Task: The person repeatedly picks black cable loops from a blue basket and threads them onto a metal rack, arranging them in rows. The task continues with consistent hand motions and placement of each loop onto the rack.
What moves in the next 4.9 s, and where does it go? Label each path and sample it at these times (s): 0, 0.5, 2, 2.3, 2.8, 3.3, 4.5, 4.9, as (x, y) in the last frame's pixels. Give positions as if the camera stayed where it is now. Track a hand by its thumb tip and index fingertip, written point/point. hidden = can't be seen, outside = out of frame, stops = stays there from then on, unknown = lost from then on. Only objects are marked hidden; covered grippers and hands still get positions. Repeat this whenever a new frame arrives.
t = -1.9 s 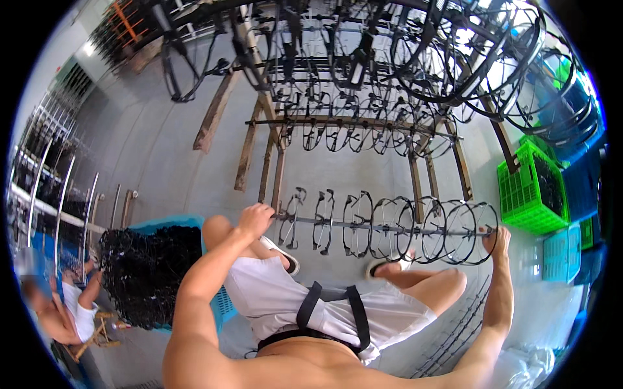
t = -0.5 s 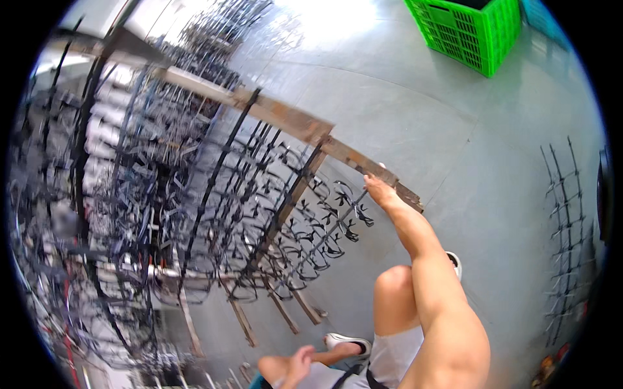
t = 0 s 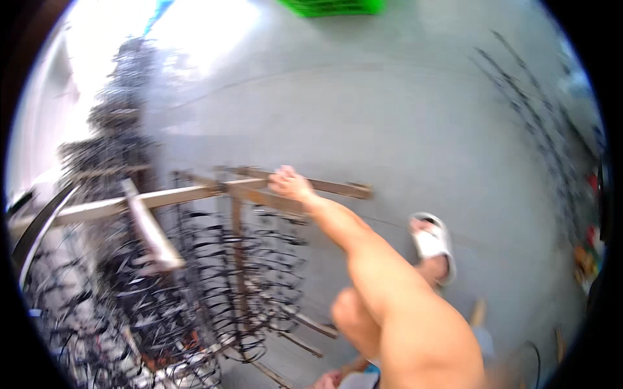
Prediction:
grey metal rod with wire hooks: (552, 115) (542, 118) (376, 272) (303, 294) (298, 277) (303, 232) (274, 367) (274, 367)
left hand: (329, 375)/(335, 369) (338, 342)/(339, 336) (267, 364)/(277, 352) (282, 374)/(285, 372) (287, 366)/(289, 362) outside outside outside
right hand: (282, 197)/(271, 190) (561, 234)/(567, 227) unknown

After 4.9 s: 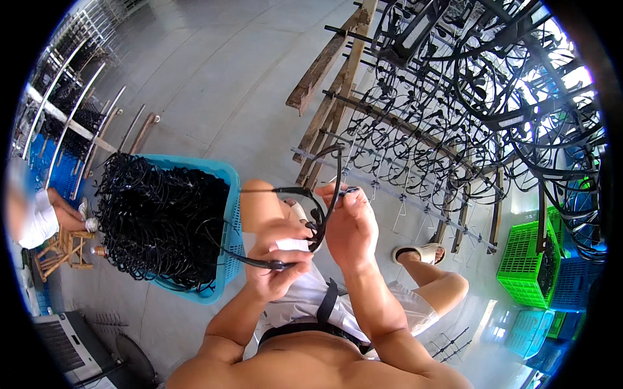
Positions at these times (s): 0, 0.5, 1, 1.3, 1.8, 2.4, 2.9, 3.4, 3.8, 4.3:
black plastic loop frame: (334, 187) (360, 162) (360, 143) (366, 137) (332, 170) (328, 173) stops
black plastic loop frame: (277, 261) (251, 234) (279, 202) (270, 200) (296, 212) (293, 204) (293, 204) (292, 194) (294, 195) (295, 184)
left hand: (309, 261)/(307, 253) (277, 246)/(279, 256) (292, 207)/(287, 174) (290, 200)/(266, 168) (327, 201)/(326, 193) (323, 201)/(321, 196) (323, 202)/(322, 200) (320, 200)/(316, 185) (321, 203)/(319, 185) (325, 197)/(318, 198)
right hand: (348, 198)/(338, 200) (368, 176)/(356, 181) (377, 144)/(366, 148) (375, 134)/(367, 141) (344, 151)/(339, 156) (339, 155)/(335, 159) (339, 154)/(335, 159) (333, 156)/(333, 159) (333, 160)/(333, 162) (339, 154)/(335, 159)

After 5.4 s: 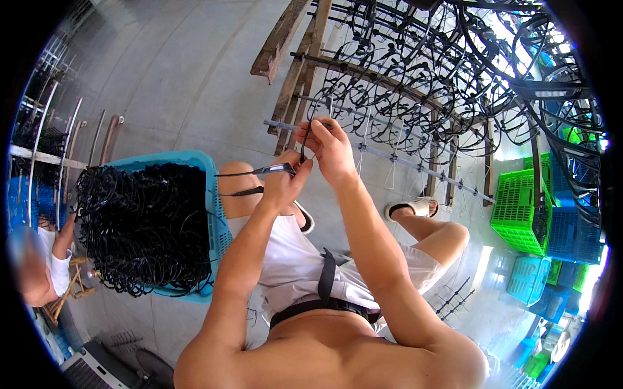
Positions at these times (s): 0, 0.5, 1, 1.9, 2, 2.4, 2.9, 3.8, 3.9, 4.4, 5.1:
black plastic loop frame: (273, 169) (248, 188) (396, 164) (349, 148) (349, 151) (346, 158) (367, 149) (357, 154) (356, 155) (349, 158) (349, 158)
black plastic loop frame: hidden hidden hidden hidden hidden hidden hidden (366, 203) (403, 199) (385, 156) (379, 157)
left hand: (309, 162)/(303, 166) (270, 173)/(288, 155) (334, 188)/(331, 183) (346, 184)/(343, 178) (347, 181)/(342, 171) (347, 178)/(342, 178) (286, 191)/(274, 180) (251, 222)/(244, 205) (253, 219)/(247, 203) (384, 194)/(382, 182) (378, 191)/(376, 183)
right hand: (318, 120)/(313, 120) (319, 172)/(319, 157) (421, 137)/(412, 130) (354, 132)/(351, 131) (353, 136)/(350, 135) (353, 140)/(351, 139) (373, 133)/(371, 126) (389, 212)/(370, 214) (421, 208)/(404, 205) (391, 132)/(385, 137) (385, 140)/(381, 145)

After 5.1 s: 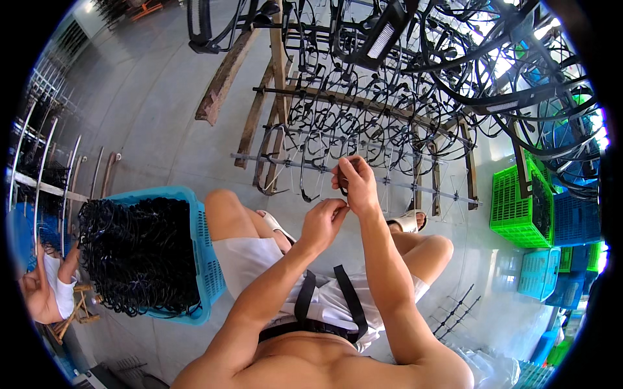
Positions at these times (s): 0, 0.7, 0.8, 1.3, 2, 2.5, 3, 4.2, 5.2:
black plastic loop frame: (342, 178) (353, 181) (352, 178) (360, 189) (340, 181) stops
black plastic loop frame: hidden hidden hidden hidden (129, 228) (243, 267) (324, 285) (392, 194) (376, 191)
black plastic loop frame: hidden hidden hidden hidden (131, 227) (243, 260) (284, 264) (336, 229) (332, 219)
left hand: (346, 211)/(342, 204) (363, 198)/(357, 197) (363, 193)/(358, 193) (137, 198)/(124, 193) (132, 235)/(124, 230) (224, 254)/(205, 242) (298, 277)/(303, 292) (374, 232)/(376, 210) (375, 213)/(373, 207)
right hand: (344, 160)/(341, 166) (363, 156)/(361, 164) (363, 153)/(360, 160) (372, 159)/(368, 156) (364, 172)/(382, 148) (272, 259)/(268, 253) (310, 303)/(306, 283) (400, 174)/(393, 183) (379, 173)/(374, 178)

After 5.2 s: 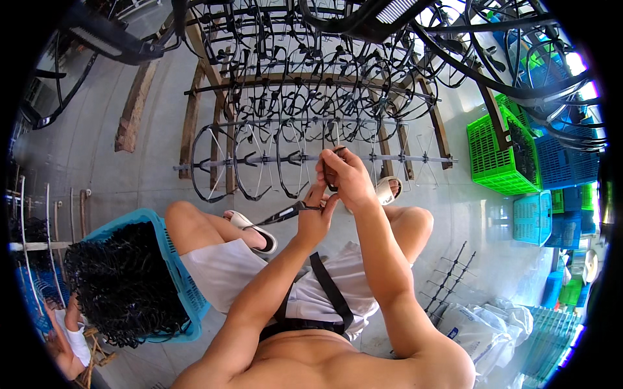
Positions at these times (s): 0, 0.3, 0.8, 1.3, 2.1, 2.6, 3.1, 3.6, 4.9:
black plastic loop frame: (290, 210) (296, 204) (298, 204) (332, 243) (370, 166) (368, 168) (374, 181) (377, 168) hidden
left hand: (335, 194)/(332, 188) (337, 192)/(336, 194) (336, 189)/(341, 186) (340, 238)/(347, 210) (368, 196)/(366, 192) (368, 191)/(362, 177) (374, 188)/(373, 190) (374, 221)/(372, 207) (148, 254)/(129, 235)
right hand: (328, 151)/(324, 158) (334, 150)/(328, 157) (336, 152)/(330, 158) (362, 239)/(343, 235) (371, 145)/(371, 143) (371, 150)/(373, 146) (378, 151)/(380, 145) (390, 140)/(389, 132) (269, 239)/(264, 221)

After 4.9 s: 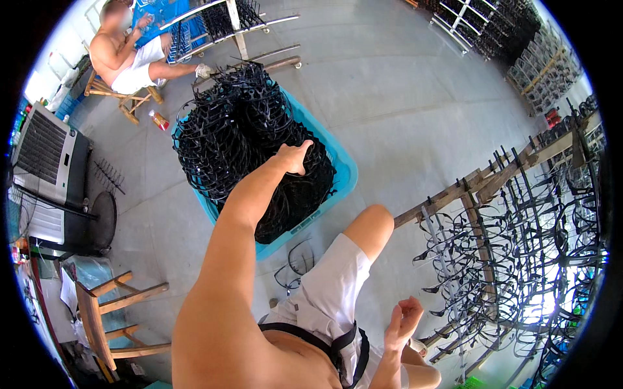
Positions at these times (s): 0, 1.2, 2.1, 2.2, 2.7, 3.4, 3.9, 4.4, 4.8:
black plastic loop frame: hidden (316, 145) (402, 296) (398, 299) (428, 321) (475, 372) (476, 360) (472, 349) (464, 346)
bunch of black plastic loop frames: (304, 160) (316, 145) (403, 292) (397, 295) (409, 316) (432, 365) (423, 332) (428, 328) (428, 327)
left hand: (301, 175)/(309, 144) (305, 159)/(306, 127) (353, 269)/(358, 236) (374, 285)/(391, 275) (407, 302)/(407, 307) (405, 388)/(436, 379) (432, 352)/(443, 341) (441, 347)/(434, 341) (440, 347)/(436, 341)
right hand: (398, 309)/(409, 299) (368, 287)/(370, 278) (403, 308)/(407, 293) (388, 316)/(401, 298) (426, 334)/(426, 324) (486, 377)/(489, 371) (490, 356)/(487, 352) (480, 349)/(481, 345) (474, 342)/(474, 340)

